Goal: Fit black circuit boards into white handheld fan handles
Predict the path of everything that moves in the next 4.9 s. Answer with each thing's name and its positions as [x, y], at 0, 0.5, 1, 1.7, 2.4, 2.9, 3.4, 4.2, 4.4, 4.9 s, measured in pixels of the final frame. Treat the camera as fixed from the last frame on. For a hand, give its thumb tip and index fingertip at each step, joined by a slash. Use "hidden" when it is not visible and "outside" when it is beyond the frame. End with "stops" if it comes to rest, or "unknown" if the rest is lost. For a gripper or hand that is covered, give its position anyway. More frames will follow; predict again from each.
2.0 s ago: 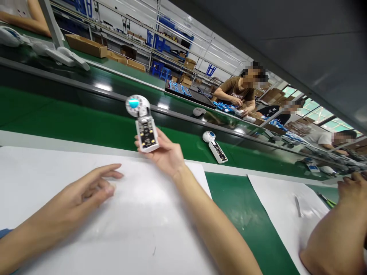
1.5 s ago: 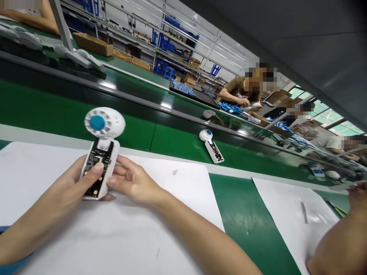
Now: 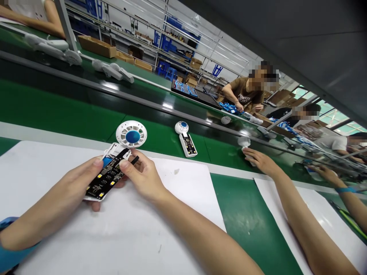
white handheld fan with black circuit board: [116, 162] [117, 159] [123, 159] [123, 159] [119, 161] [113, 163] [112, 166] [128, 169] [130, 170] [130, 174]
left hand: [110, 156]/[117, 160] [107, 160]/[116, 158] [109, 159]/[121, 155] [102, 159]/[123, 153] [94, 160]/[126, 157] [94, 172]/[117, 167] [77, 209]/[108, 161] [101, 208]/[118, 165] [102, 210]/[118, 165] [97, 225]/[112, 169]
right hand: [118, 162]/[118, 152] [130, 157]/[135, 164] [132, 156]/[137, 163] [133, 154]/[137, 162] [129, 157]/[132, 165] [113, 174]/[113, 180] [101, 199]/[94, 196] [104, 205]/[95, 201] [102, 207]/[100, 199] [102, 217]/[97, 210]

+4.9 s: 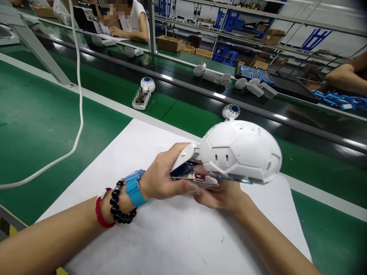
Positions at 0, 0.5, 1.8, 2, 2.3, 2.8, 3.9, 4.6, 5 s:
white handheld fan with black circuit board: [218, 159] [219, 159] [208, 142] [206, 146] [208, 151] [209, 152] [185, 156] [179, 143] [171, 136]
left hand: [197, 191]/[199, 150] [193, 190]/[197, 149] [205, 165]/[198, 156] [206, 172]/[199, 163] [207, 180]/[202, 170] [208, 177]/[202, 171] [198, 144]/[193, 139] [191, 133]/[186, 132] [184, 126]/[177, 127]
right hand: [191, 186]/[190, 179] [190, 188]/[192, 180] [205, 144]/[204, 138] [206, 143]/[203, 138] [201, 140]/[199, 142] [202, 141]/[200, 142] [191, 157]/[185, 140] [190, 141]/[180, 133] [167, 165]/[177, 136]

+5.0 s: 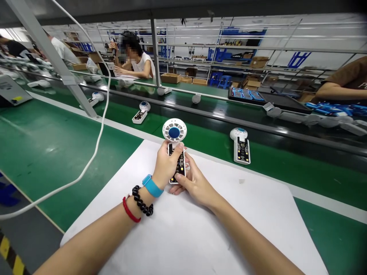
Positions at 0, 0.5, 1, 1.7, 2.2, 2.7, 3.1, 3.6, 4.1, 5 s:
white handheld fan with black circuit board: [176, 151] [188, 137] [177, 122] stops
left hand: [185, 142]/[180, 144] [179, 141]/[172, 134] [195, 169]/[194, 149] [191, 165]/[191, 151] [189, 169]/[194, 152] [192, 173]/[196, 153] stops
right hand: [174, 173]/[181, 151] [190, 151]/[188, 148] [183, 159]/[186, 145] [187, 161]/[184, 150] [189, 159]/[185, 153] [188, 161]/[188, 156] stops

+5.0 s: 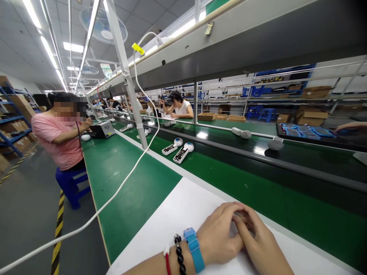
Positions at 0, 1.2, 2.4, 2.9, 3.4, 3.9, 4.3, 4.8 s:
right hand: [236, 215]/[232, 206] [235, 215]/[231, 207] [235, 216]/[231, 207] [234, 217]/[231, 206] [236, 216]/[232, 207] [243, 213]/[238, 203] [286, 215]/[282, 203] [278, 213]/[272, 206]

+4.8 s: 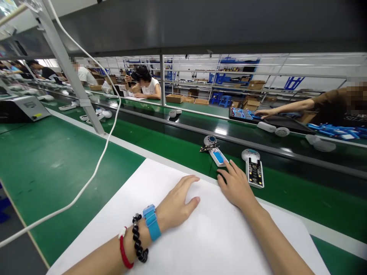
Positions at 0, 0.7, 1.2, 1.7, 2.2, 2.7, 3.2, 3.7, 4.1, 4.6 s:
white handheld fan with black circuit board: [214, 151] [205, 159] [184, 164] [192, 158] [187, 166] [189, 169] [189, 170] [186, 170] [184, 173] [188, 174]
left hand: [196, 197]/[199, 179] [196, 186]/[194, 177] [182, 172]/[188, 177] [191, 179]/[183, 162] [181, 168]/[191, 168] [182, 170]/[191, 175] [180, 170]/[191, 176] [178, 179]/[188, 176] [176, 191]/[186, 177] [178, 188]/[190, 176]
right hand: [219, 174]/[217, 170] [207, 171]/[202, 171] [181, 183]/[179, 187] [200, 162]/[195, 168] [193, 166]/[195, 176] [194, 170]/[198, 181] [193, 174]/[198, 185] [188, 185]/[187, 179] [188, 194]/[182, 189] [186, 190]/[188, 177]

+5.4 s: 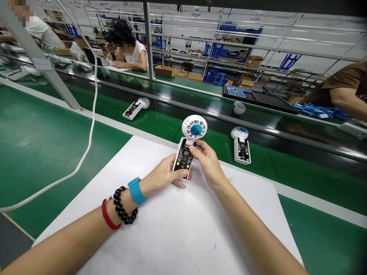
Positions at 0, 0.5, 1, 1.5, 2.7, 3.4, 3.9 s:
white handheld fan with black circuit board: [189, 147] [191, 148] [191, 152] [192, 151] [179, 158] [168, 157] [168, 157]
left hand: [193, 171]/[188, 162] [197, 174]/[190, 164] [197, 175]/[191, 167] [197, 177]/[191, 168] [187, 154]/[185, 159] [177, 149]/[175, 146] [177, 147]/[174, 145]
right hand: [188, 144]/[188, 141] [195, 142]/[186, 141] [193, 144]/[187, 147] [185, 144]/[186, 143] [189, 147]/[173, 153] [174, 158]/[173, 146] [178, 157]/[172, 146]

